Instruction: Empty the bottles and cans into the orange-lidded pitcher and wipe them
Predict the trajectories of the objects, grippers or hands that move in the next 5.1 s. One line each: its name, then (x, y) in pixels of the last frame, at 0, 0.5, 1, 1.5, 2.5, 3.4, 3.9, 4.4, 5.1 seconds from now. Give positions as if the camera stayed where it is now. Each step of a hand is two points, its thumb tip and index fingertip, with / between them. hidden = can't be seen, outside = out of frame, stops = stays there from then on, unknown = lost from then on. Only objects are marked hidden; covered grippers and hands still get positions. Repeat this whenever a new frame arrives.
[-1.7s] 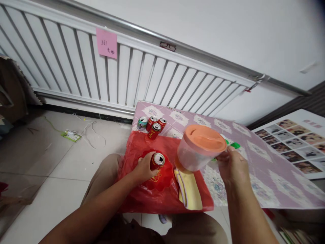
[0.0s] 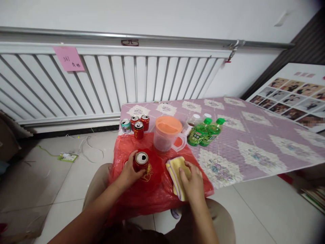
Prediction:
red drink can: (141, 162) (140, 162) (141, 162) (138, 165) (140, 161) (140, 161) (140, 159) (137, 155) (143, 162)
yellow cloth: (177, 175) (178, 171) (174, 176) (144, 154) (149, 165) (159, 173) (150, 183) (150, 187) (155, 171)
left hand: (143, 169)/(138, 151) (143, 170)/(139, 152) (144, 170)/(140, 152) (147, 169)/(143, 155) (146, 170)/(141, 153) (143, 170)/(140, 151) (142, 168)/(140, 145) (140, 161)/(135, 142) (139, 167)/(140, 148)
right hand: (180, 168)/(183, 162) (179, 178)/(178, 165) (176, 174)/(179, 164) (147, 163)/(138, 154) (158, 180)/(146, 165) (160, 174)/(160, 158) (152, 167)/(150, 159) (154, 175)/(151, 169) (155, 167)/(158, 153)

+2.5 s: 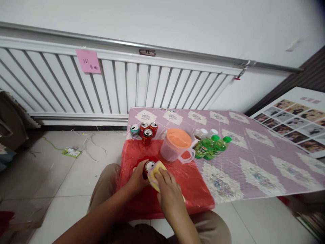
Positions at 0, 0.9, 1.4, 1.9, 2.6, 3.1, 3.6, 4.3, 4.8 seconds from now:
yellow cloth: (157, 175) (168, 185) (160, 194) (161, 198) (165, 182) (161, 186) (159, 179) (161, 184) (163, 182)
left hand: (153, 178)/(149, 161) (151, 178)/(149, 159) (153, 179)/(152, 156) (151, 171)/(148, 152) (150, 177)/(151, 158) (154, 178)/(149, 160) (152, 171)/(146, 154) (153, 177)/(151, 158) (154, 183)/(152, 161)
right hand: (166, 191)/(155, 174) (168, 185)/(168, 169) (162, 179)/(159, 169) (164, 186)/(159, 179) (164, 178)/(167, 165) (161, 185)/(163, 168) (157, 182)/(162, 165) (161, 179)/(165, 166) (162, 183)/(166, 166)

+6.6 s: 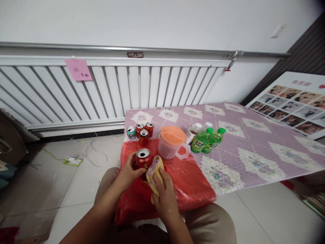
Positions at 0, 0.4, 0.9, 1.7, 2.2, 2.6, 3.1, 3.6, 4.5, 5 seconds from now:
red drink can: (144, 160) (143, 161) (146, 165) (175, 185) (227, 167) (230, 158) (225, 156) (223, 154) (217, 153) (217, 153)
yellow cloth: (155, 175) (153, 177) (180, 176) (183, 186) stops
left hand: (147, 168)/(141, 153) (146, 167)/(140, 151) (146, 170)/(141, 153) (168, 196)/(164, 168) (159, 180)/(157, 170) (161, 179)/(158, 171) (162, 176)/(159, 170) (160, 176)/(158, 169) (141, 143)/(136, 135) (147, 139)/(142, 130)
right hand: (159, 191)/(152, 174) (158, 192)/(151, 173) (183, 187)/(180, 172) (166, 202)/(166, 174) (213, 169)/(220, 168) (216, 160)/(223, 159) (214, 158)/(221, 156) (216, 160)/(228, 156) unknown

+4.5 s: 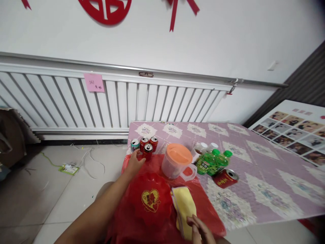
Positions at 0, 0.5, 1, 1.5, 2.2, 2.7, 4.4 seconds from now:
red can with dark top band: (147, 152) (148, 151) (148, 152) (149, 188) (157, 195) (148, 185) (152, 183)
left hand: (144, 158)/(140, 149) (150, 154)/(146, 144) (151, 156)/(145, 144) (152, 194)/(147, 174) (155, 202)/(153, 176) (150, 196)/(147, 174) (151, 191)/(151, 174)

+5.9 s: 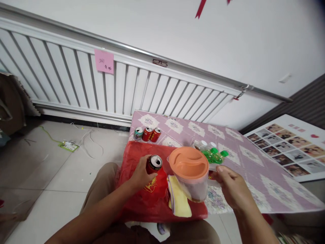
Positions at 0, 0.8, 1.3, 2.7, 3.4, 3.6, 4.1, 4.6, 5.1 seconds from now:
clear pitcher with orange lid: (191, 174) (183, 170) (180, 168) (179, 166) stops
right hand: (215, 165)/(217, 176) (201, 160)/(203, 167) (194, 159)/(197, 164) (189, 157)/(192, 162) (187, 156)/(190, 160) stops

